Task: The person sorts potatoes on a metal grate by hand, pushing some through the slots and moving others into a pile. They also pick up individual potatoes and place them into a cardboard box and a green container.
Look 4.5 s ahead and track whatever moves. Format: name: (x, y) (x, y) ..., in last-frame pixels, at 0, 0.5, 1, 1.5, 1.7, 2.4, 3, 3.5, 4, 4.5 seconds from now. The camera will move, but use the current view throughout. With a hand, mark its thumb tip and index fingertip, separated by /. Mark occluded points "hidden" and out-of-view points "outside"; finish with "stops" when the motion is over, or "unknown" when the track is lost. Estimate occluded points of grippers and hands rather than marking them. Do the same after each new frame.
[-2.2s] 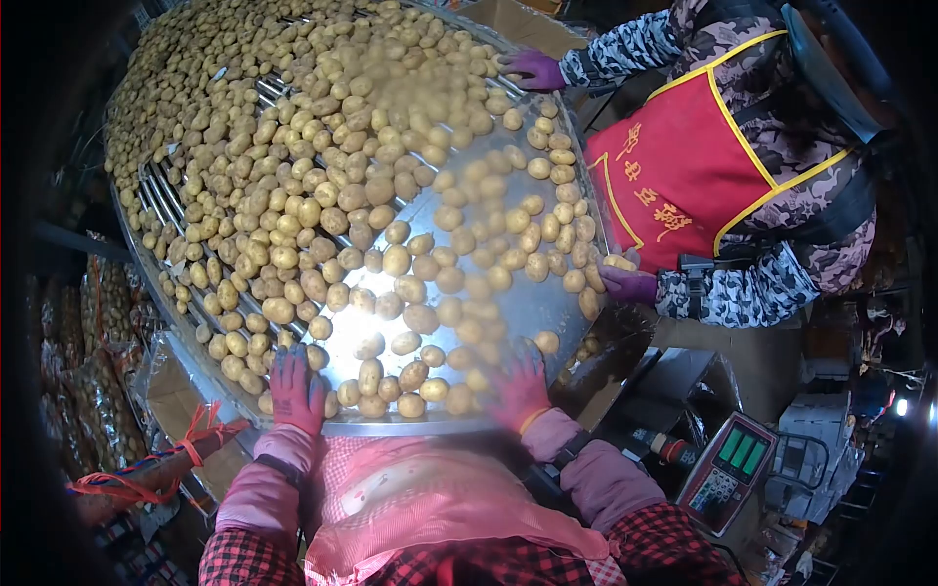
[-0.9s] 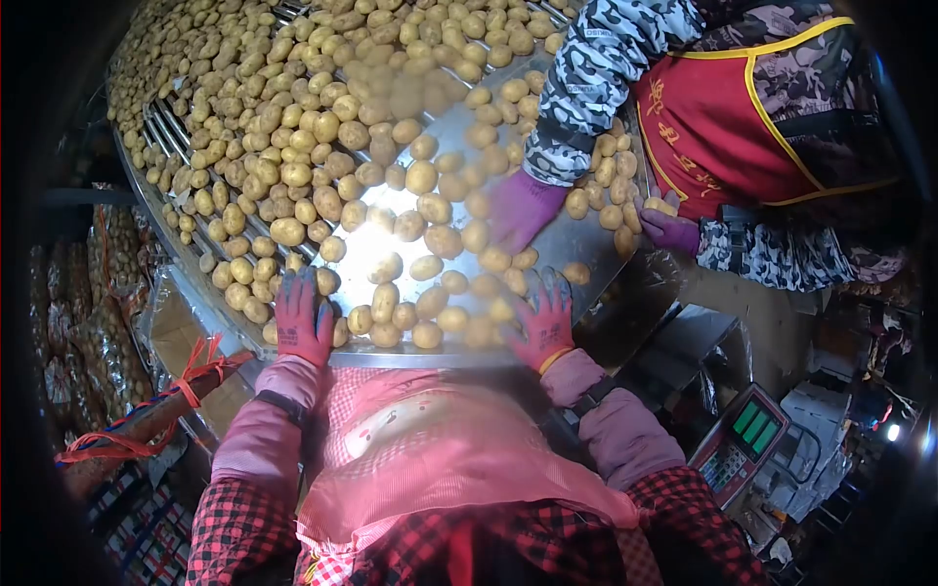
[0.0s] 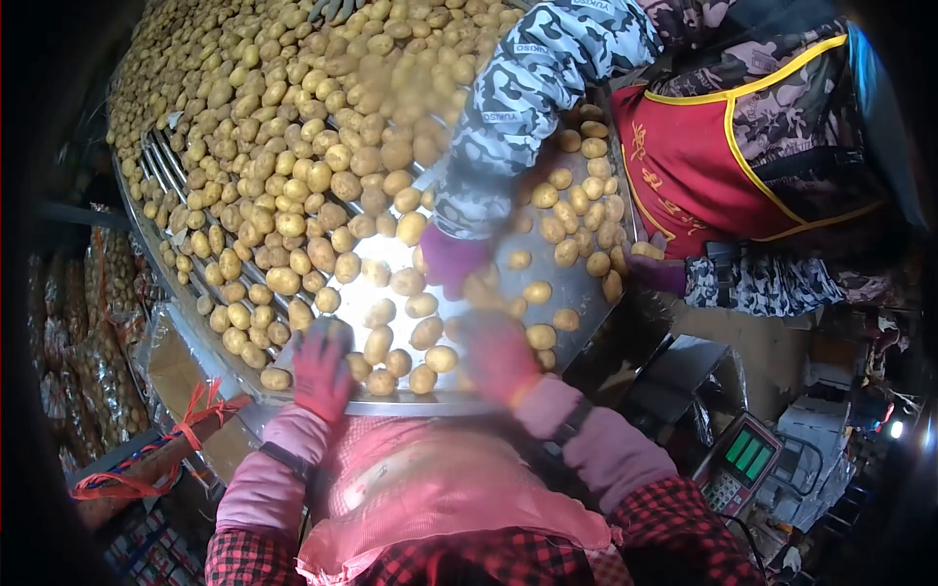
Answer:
left hand: (347, 368)/(339, 332) (325, 255)/(308, 216) (351, 345)/(343, 303) (368, 339)/(385, 317) (298, 335)/(325, 325) (262, 277)/(251, 246) (273, 364)/(262, 344) (273, 365)/(261, 344) (274, 367)/(262, 345) (243, 328)/(218, 311)
right hand: (468, 361)/(456, 327) (569, 238)/(598, 202) (534, 231)/(555, 201) (469, 279)/(481, 250) (384, 300)/(389, 250) (344, 297)/(326, 256) (376, 314)/(373, 264) (317, 270)/(304, 257) (311, 290)/(287, 264) (412, 379)/(409, 339)

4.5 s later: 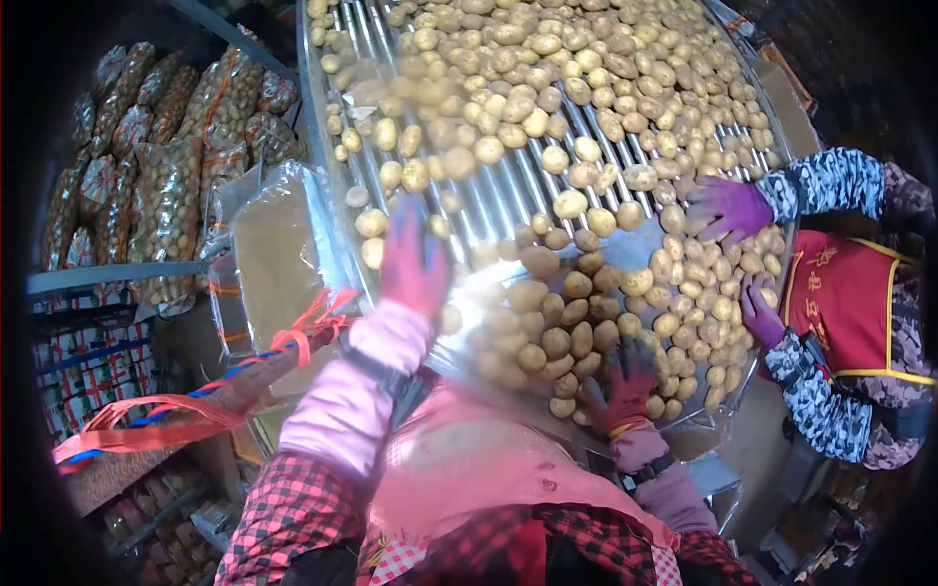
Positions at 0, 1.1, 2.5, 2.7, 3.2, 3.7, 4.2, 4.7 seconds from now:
small round potato: hidden hidden (438, 174) (452, 246) (490, 430) (457, 427) (303, 455) hidden
yellow potato: hidden hidden hidden hidden (572, 409) (598, 398) hidden hidden
left hand: (431, 238)/(409, 202) (396, 193)/(387, 188) (461, 191)/(449, 178) (571, 330)/(567, 309) (517, 400)/(531, 394) (457, 400)/(487, 391) (291, 442)/(298, 426) (318, 445)/(331, 433)
right hand: (587, 379)/(608, 339) (590, 385)/(608, 357) (594, 384)/(611, 349) (594, 391)/(616, 352) (555, 427)/(573, 386) (580, 405)/(586, 376) (280, 427)/(273, 405) (399, 428)/(419, 379)

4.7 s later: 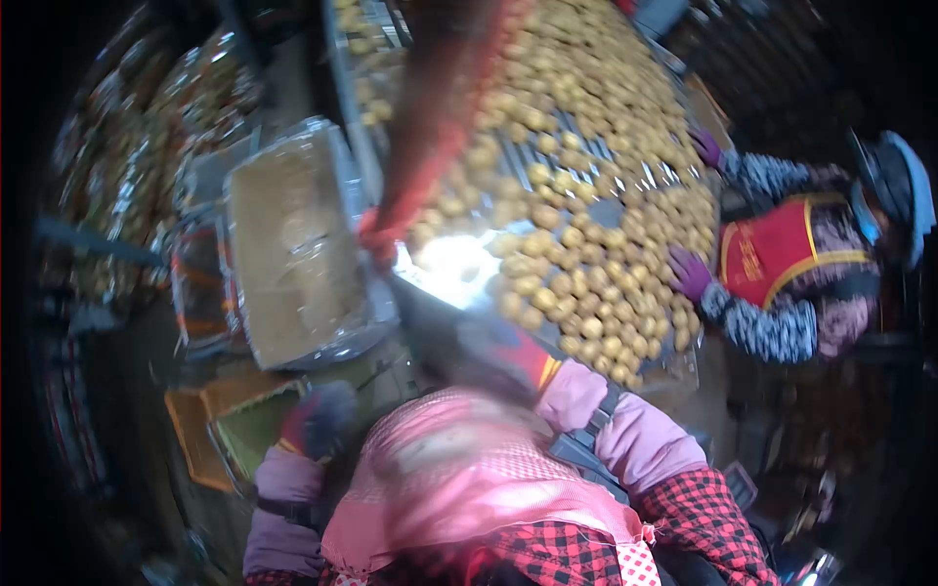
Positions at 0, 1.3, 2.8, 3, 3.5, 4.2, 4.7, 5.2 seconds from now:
left hand: (335, 406)/(347, 394) (524, 269)/(537, 237) (547, 278)/(551, 251) (597, 285)/(592, 282) (612, 282)/(609, 307) (500, 236)/(491, 214) (485, 255)/(492, 227) (485, 255)/(489, 229)
right hand: (466, 339)/(465, 304) (584, 429)/(593, 416) (602, 303)/(619, 281) (595, 307)/(612, 277) (591, 300)/(590, 293) (596, 455)/(593, 458) (605, 430)/(613, 426) (592, 446)/(599, 441)

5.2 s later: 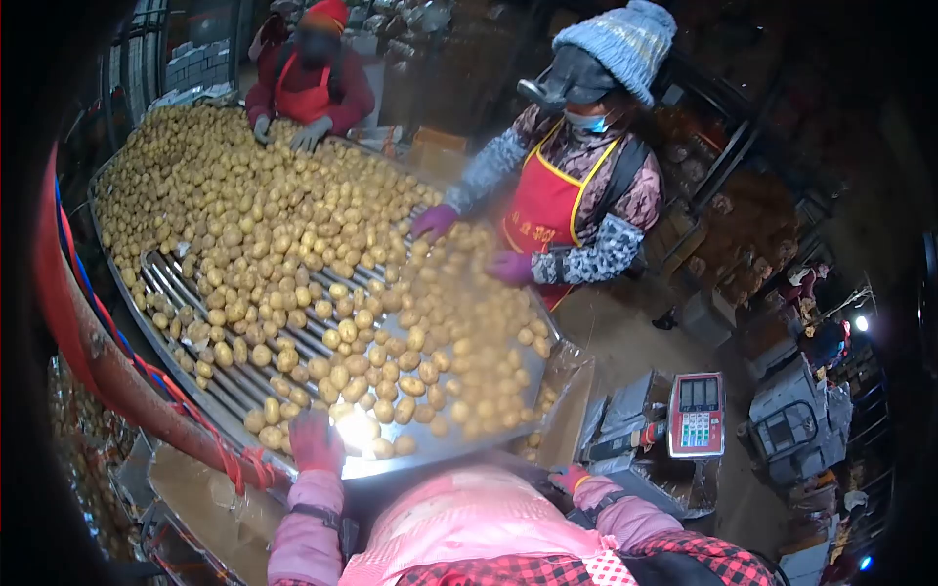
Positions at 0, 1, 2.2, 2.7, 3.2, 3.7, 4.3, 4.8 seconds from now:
round yellow potato: hidden hidden (328, 333) (314, 365) (209, 433) hidden hidden hidden
left hand: (335, 431)/(324, 412) (366, 402)/(344, 376) (315, 422)/(297, 402) (314, 423)/(296, 402) (316, 422)/(298, 402) (323, 426)/(303, 405) (352, 416)/(343, 392) (391, 389)/(394, 386)
right hand: (547, 478)/(551, 469) (544, 434)/(546, 430) (395, 389)/(376, 373) (319, 376)/(308, 355) (332, 417)/(318, 421) (514, 438)/(508, 431) (508, 432)/(504, 428) (506, 433)/(499, 430)

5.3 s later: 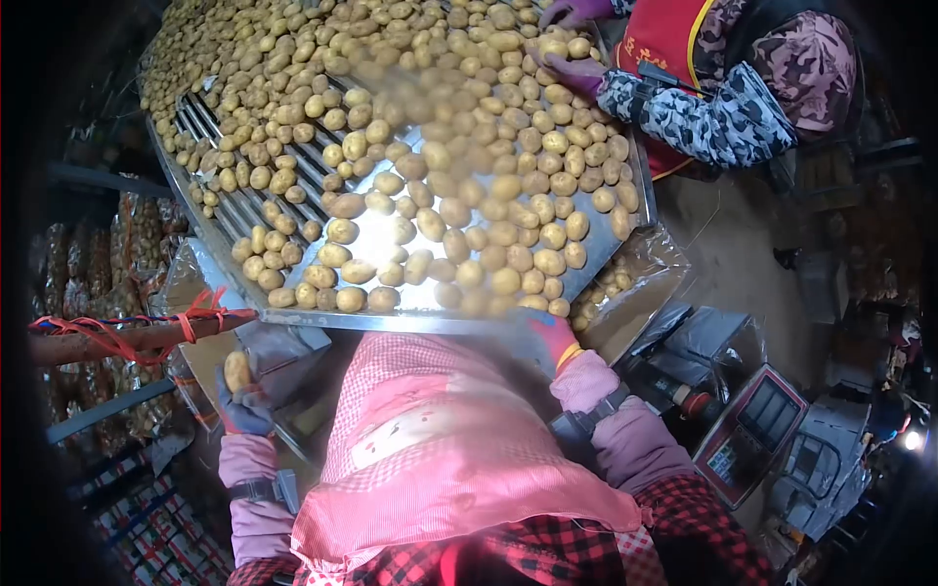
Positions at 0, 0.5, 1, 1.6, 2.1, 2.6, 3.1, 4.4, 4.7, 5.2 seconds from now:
round tan potato: hidden hidden hidden hidden hidden hidden hidden (361, 221) (333, 220) (351, 321)
oval tan potato: hidden hidden hidden hidden hidden hidden hidden hidden (459, 177) (370, 272)
left hand: (218, 369)/(237, 355) (343, 308)/(341, 278) (418, 243)/(420, 194) (421, 264)/(442, 229) (391, 281)/(409, 248) (365, 298)/(345, 245) (398, 202)/(395, 158) (343, 200)/(381, 194) (312, 201)/(353, 183) (330, 270)/(377, 281)
right hand: (523, 321)/(517, 314) (525, 327)/(515, 318) (634, 277)/(649, 263) (530, 277)/(545, 231) (586, 215)/(604, 178) (519, 287)/(527, 245) (536, 182)/(551, 140) (464, 174)/(469, 144) (458, 186)/(463, 160) (370, 290)/(361, 251)

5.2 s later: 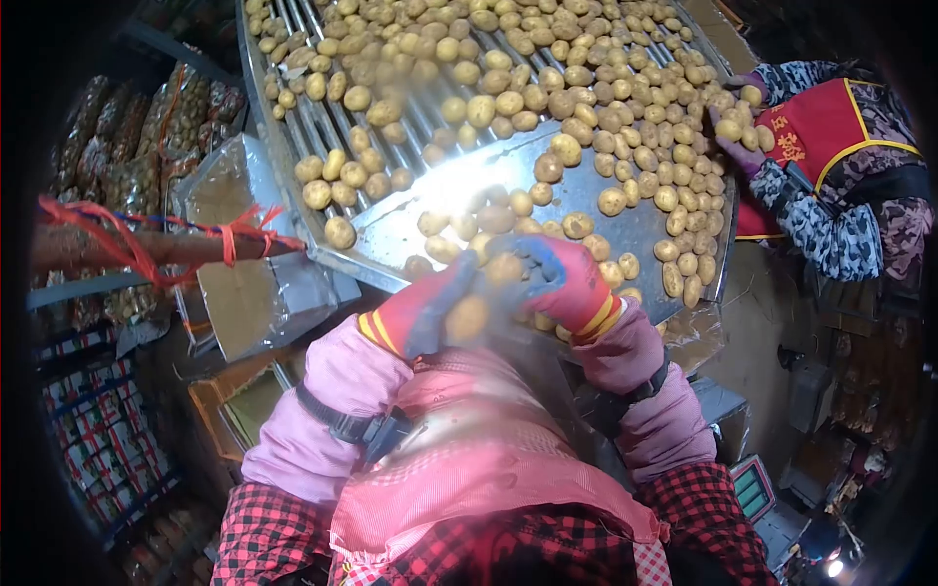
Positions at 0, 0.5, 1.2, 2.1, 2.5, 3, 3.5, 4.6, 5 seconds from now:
round tan potato: (466, 318) (467, 377) (276, 399) hidden hidden hidden hidden hidden hidden
oval tan potato: (504, 271) (510, 330) (319, 358) hidden hidden hidden hidden hidden hidden
yellow potato: hidden hidden hidden hidden hidden hidden hidden (628, 232) (533, 256)
left hand: (466, 254)/(506, 282) (471, 301)/(518, 328) (254, 392)/(281, 369) (227, 378)/(240, 359) (441, 281)/(435, 229) (426, 214)/(407, 171) (469, 270)/(448, 216) (404, 213)/(389, 187) (513, 293)/(519, 226)
right hand: (501, 292)/(498, 242) (506, 361)/(494, 289) (323, 354)/(311, 354) (496, 374)/(485, 363) (558, 416)/(557, 398) (561, 347)/(571, 319) (667, 342)/(701, 332) (623, 250)/(646, 233) (545, 250)/(553, 242)

